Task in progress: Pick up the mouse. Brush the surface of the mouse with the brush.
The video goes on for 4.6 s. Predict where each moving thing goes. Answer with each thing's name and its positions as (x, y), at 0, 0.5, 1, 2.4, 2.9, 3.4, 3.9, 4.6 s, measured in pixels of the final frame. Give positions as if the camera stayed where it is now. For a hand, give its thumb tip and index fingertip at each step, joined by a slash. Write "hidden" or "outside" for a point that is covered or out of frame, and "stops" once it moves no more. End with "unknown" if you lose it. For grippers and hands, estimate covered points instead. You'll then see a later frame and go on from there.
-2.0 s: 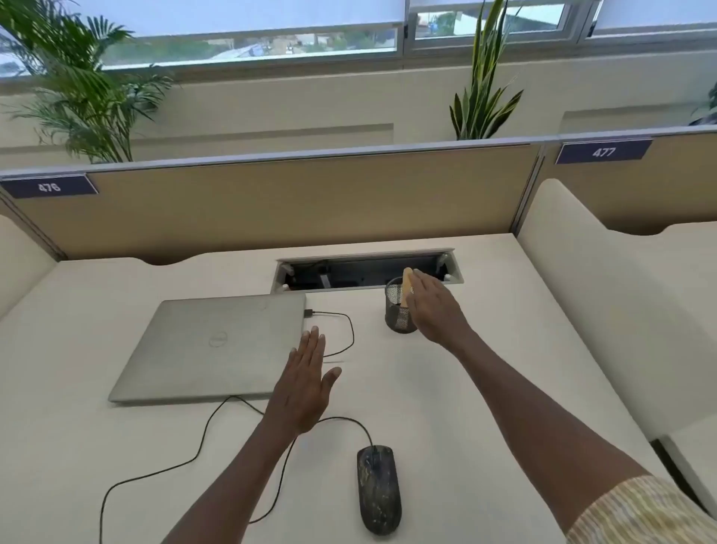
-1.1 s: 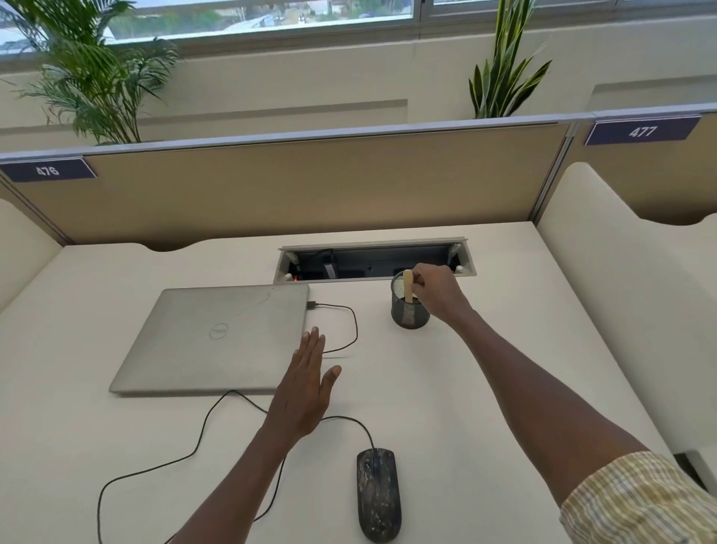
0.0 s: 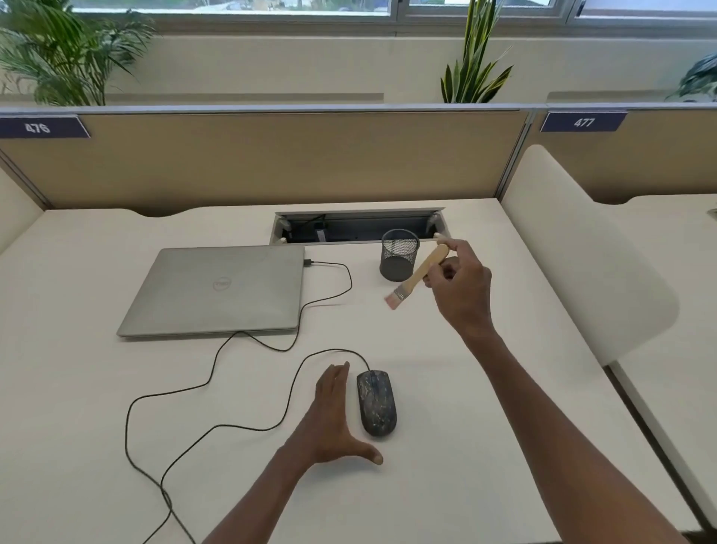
small wooden-handled brush: (417, 277) (422, 283) (424, 291) (359, 499) outside hidden hidden hidden
black wired mouse: (376, 403) (376, 403) (376, 399) (328, 504) outside outside outside outside
left hand: (386, 456)/(341, 361) (393, 442)/(354, 361) (393, 435)/(360, 366) outside/(315, 459) outside outside outside outside
right hand: (438, 264)/(438, 243) (444, 271)/(446, 247) (441, 276)/(443, 252) (417, 405)/(431, 377) outside outside outside outside

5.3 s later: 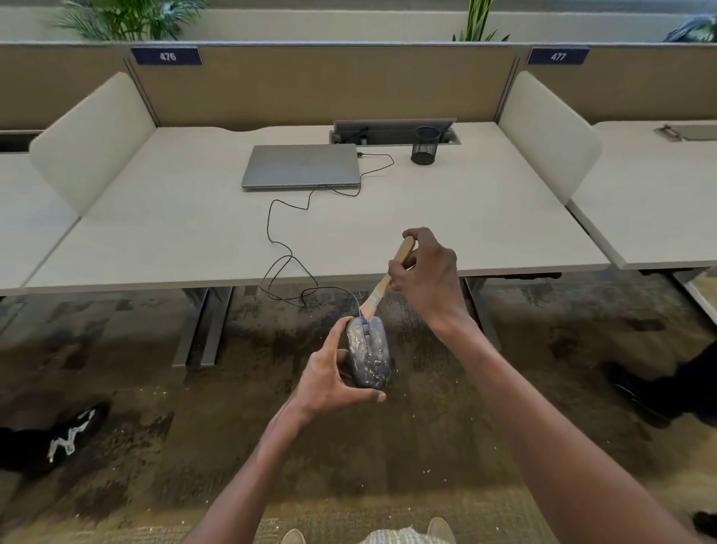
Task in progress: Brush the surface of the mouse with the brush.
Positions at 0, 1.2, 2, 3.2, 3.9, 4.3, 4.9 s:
small wooden-handled brush: (388, 278) (384, 252) (385, 248) (391, 260) (395, 269) (393, 266) (391, 273)
black wired mouse: (369, 352) (358, 317) (359, 316) (358, 315) (356, 315) (362, 313) (362, 311)
left hand: (383, 398)/(353, 315) (376, 355)/(339, 285) (377, 356)/(341, 283) (376, 357)/(339, 285) (376, 356)/(333, 284) (387, 355)/(337, 282) (385, 351)/(340, 281)
right hand: (396, 261)/(407, 233) (389, 234)/(399, 207) (390, 230)/(400, 201) (398, 243)/(411, 214) (423, 258)/(405, 248) (404, 253)/(406, 243) (399, 256)/(404, 250)

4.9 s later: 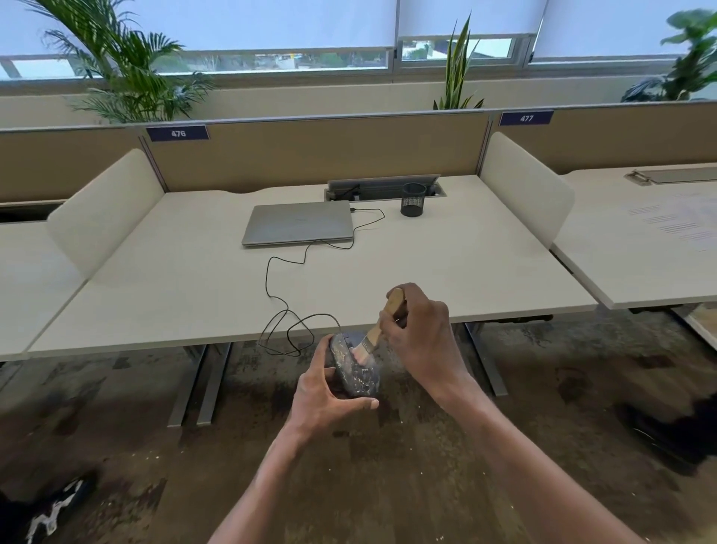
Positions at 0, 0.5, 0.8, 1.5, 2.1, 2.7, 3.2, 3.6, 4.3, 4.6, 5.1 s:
small wooden-handled brush: (379, 328) (396, 330) (394, 331) (385, 340) (405, 336) (390, 343) (387, 349) (396, 348) (412, 348) (406, 336) (392, 325)
black wired mouse: (355, 365) (353, 365) (354, 365) (354, 363) (350, 363) (351, 354) (348, 348) (346, 349) (349, 349) (351, 354) (350, 363)
left hand: (378, 405)/(333, 336) (376, 405)/(329, 335) (380, 404)/(328, 333) (384, 402)/(330, 334) (376, 403)/(329, 334) (377, 395)/(334, 332) (374, 387)/(326, 324) (373, 388)/(325, 325) (375, 388)/(330, 327) (375, 396)/(333, 328) (369, 410)/(328, 333)
right hand: (386, 311)/(390, 306) (404, 311)/(410, 301) (402, 312)/(408, 301) (395, 323)/(400, 312) (415, 320)/(420, 312) (409, 343)/(399, 337) (395, 343)/(402, 334) (405, 343)/(413, 333) (423, 349)/(429, 336) (428, 336)/(425, 322) (424, 319)/(409, 308)

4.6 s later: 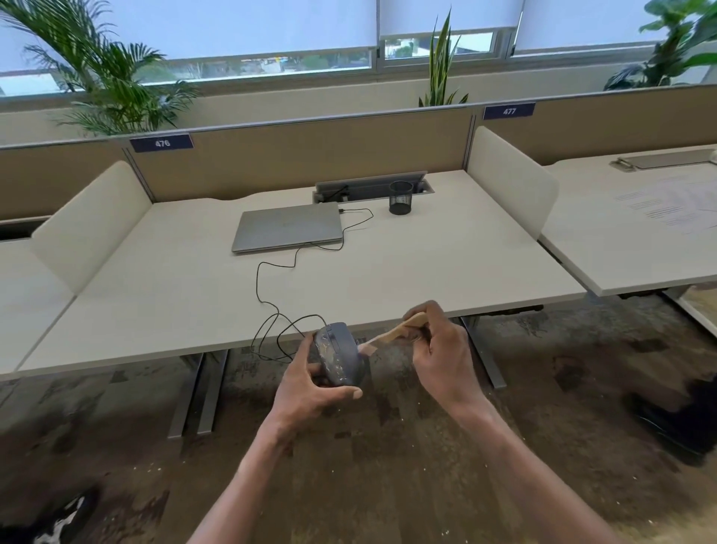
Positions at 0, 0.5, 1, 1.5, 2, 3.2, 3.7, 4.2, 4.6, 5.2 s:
small wooden-handled brush: (392, 334) (378, 324) (358, 330) (359, 363) (372, 357) (366, 349) (371, 315) (364, 324) (362, 318) (382, 316)
black wired mouse: (339, 354) (339, 364) (338, 366) (331, 361) (332, 356) (334, 358) (346, 373) (352, 372) (348, 365) (347, 345)
left hand: (364, 395)/(321, 330) (359, 409)/(317, 336) (360, 411)/(315, 339) (356, 400)/(312, 337) (359, 398)/(313, 331) (359, 401)/(316, 334) (365, 423)/(325, 341) (373, 420)/(330, 336) (365, 413)/(326, 332) (368, 373)/(323, 346)
right hand: (414, 333)/(409, 320) (409, 316)/(394, 306) (381, 321)/(365, 316) (379, 356)/(363, 355) (401, 347)/(381, 343) (397, 332)/(373, 330) (390, 307)/(381, 302) (370, 323)/(370, 320) (354, 324)/(357, 323) (371, 320)/(374, 319)

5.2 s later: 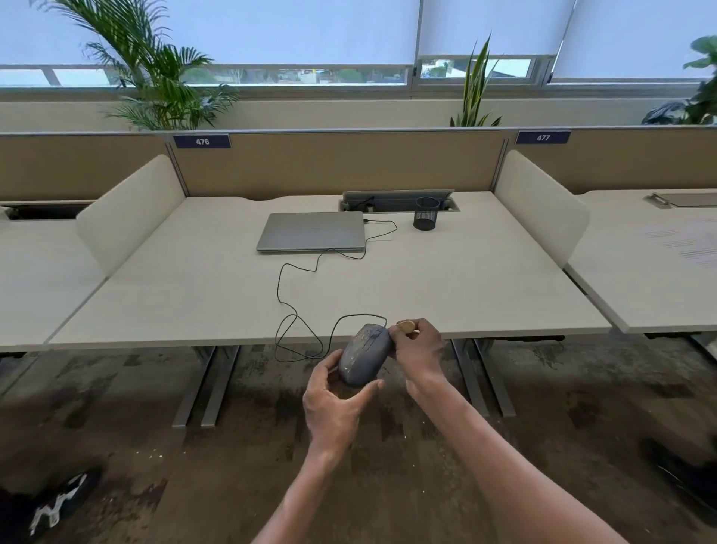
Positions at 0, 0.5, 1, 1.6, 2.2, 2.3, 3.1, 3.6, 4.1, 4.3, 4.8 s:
small wooden-handled brush: (402, 329) (416, 326) (370, 341) (334, 350) (327, 335) (322, 339) (329, 326) (338, 327) (355, 327) (353, 324) (347, 318)
black wired mouse: (365, 354) (369, 357) (372, 365) (367, 379) (372, 369) (370, 370) (364, 370) (359, 371) (358, 370) (361, 374) (361, 379)
left hand: (385, 384)/(342, 353) (378, 385)/(345, 355) (383, 391)/(349, 357) (385, 397)/(357, 378) (384, 393)/(353, 372) (382, 394)/(349, 378) (372, 398)/(342, 370) (365, 398)/(334, 365) (365, 398)/(332, 364) (367, 400)/(335, 366) (360, 412)/(332, 373)
right hand: (391, 332)/(394, 331) (415, 324)/(419, 327) (381, 332)/(364, 303) (329, 330)/(316, 315) (320, 316)/(318, 300) (317, 318)/(316, 305) (328, 305)/(321, 286) (344, 308)/(331, 288) (374, 305)/(354, 295) (368, 302)/(350, 292) (347, 298)/(345, 295)

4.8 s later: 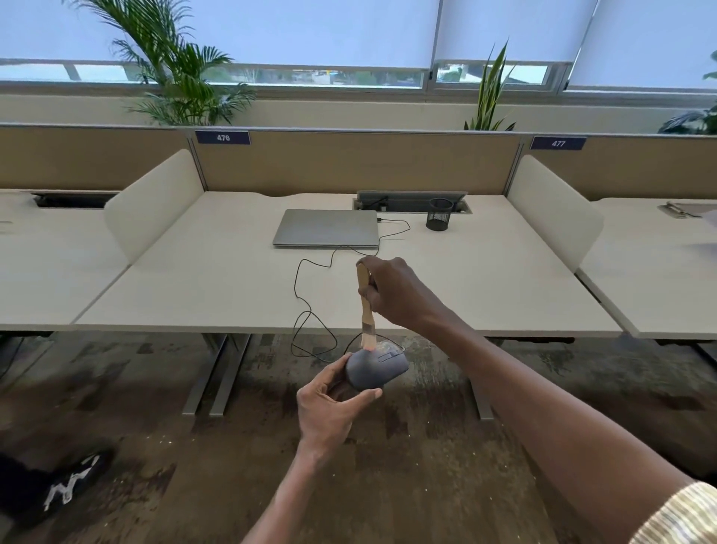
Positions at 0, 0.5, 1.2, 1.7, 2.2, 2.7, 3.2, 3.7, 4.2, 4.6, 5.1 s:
small wooden-handled brush: (366, 306) (366, 309) (373, 332) (364, 330) (373, 327) (384, 330) (393, 330) (398, 327) (398, 325) (393, 318) (390, 317)
black wired mouse: (376, 366) (373, 370) (363, 389) (360, 394) (358, 390) (361, 383) (359, 377) (360, 371) (361, 375) stops
left hand: (375, 396)/(349, 360) (371, 404)/(347, 363) (360, 426)/(338, 379) (353, 433)/(337, 384) (352, 428)/(333, 380) (358, 417)/(336, 373) (353, 412)/(335, 369) (356, 404)/(337, 363) (359, 410)/(338, 367) (353, 416)/(335, 372) (357, 417)/(339, 370)
right hand: (367, 287)/(366, 284) (371, 290)/(364, 275) (391, 315)/(375, 305) (377, 314)/(366, 304) (388, 308)/(380, 299) (408, 315)/(390, 304) (419, 315)/(398, 304) (422, 313)/(399, 304) (424, 310)/(401, 302) (419, 304)/(399, 292) (412, 303)/(396, 290)

